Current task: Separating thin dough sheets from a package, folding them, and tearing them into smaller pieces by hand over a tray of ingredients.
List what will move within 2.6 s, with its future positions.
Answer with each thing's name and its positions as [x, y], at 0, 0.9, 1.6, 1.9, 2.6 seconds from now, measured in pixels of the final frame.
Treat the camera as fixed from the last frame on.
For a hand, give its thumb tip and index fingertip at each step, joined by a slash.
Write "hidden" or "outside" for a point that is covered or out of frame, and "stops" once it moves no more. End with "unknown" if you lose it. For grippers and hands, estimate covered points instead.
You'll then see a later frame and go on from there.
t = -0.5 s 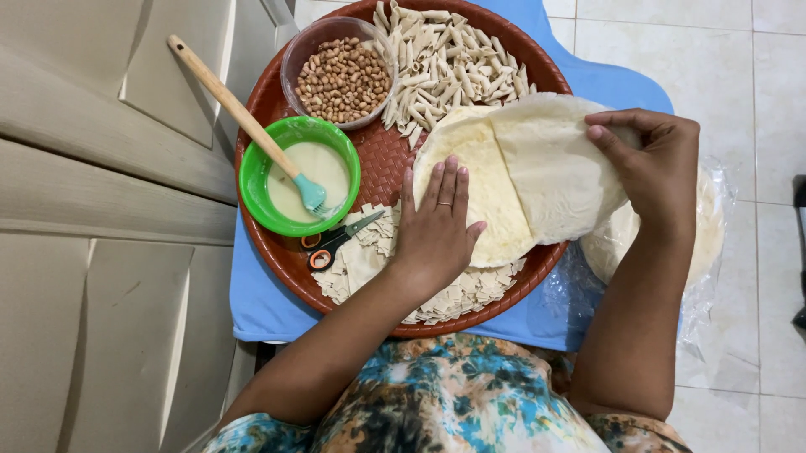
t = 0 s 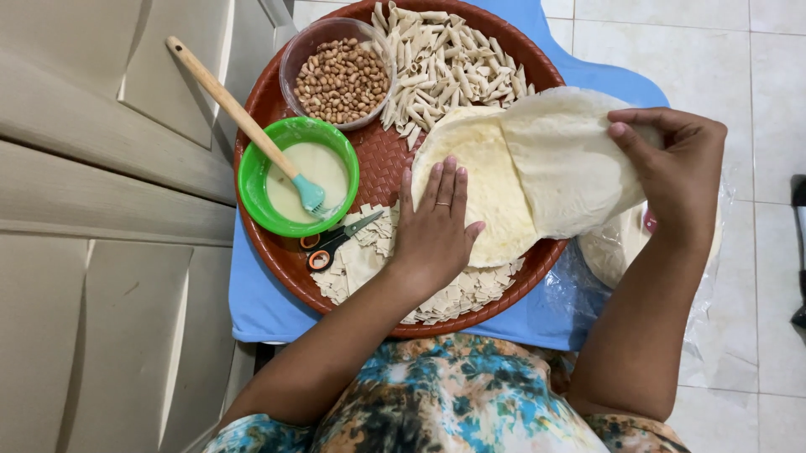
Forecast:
thin round dough sheet: [567, 164] [620, 167] [714, 160] [763, 155] [486, 168]
left hand: [484, 222]/[462, 168] [484, 221]/[463, 169] [484, 221]/[464, 167] [491, 185]/[495, 169] [447, 165]/[399, 144]
right hand: [609, 125]/[611, 117] [690, 112]/[698, 105] unknown

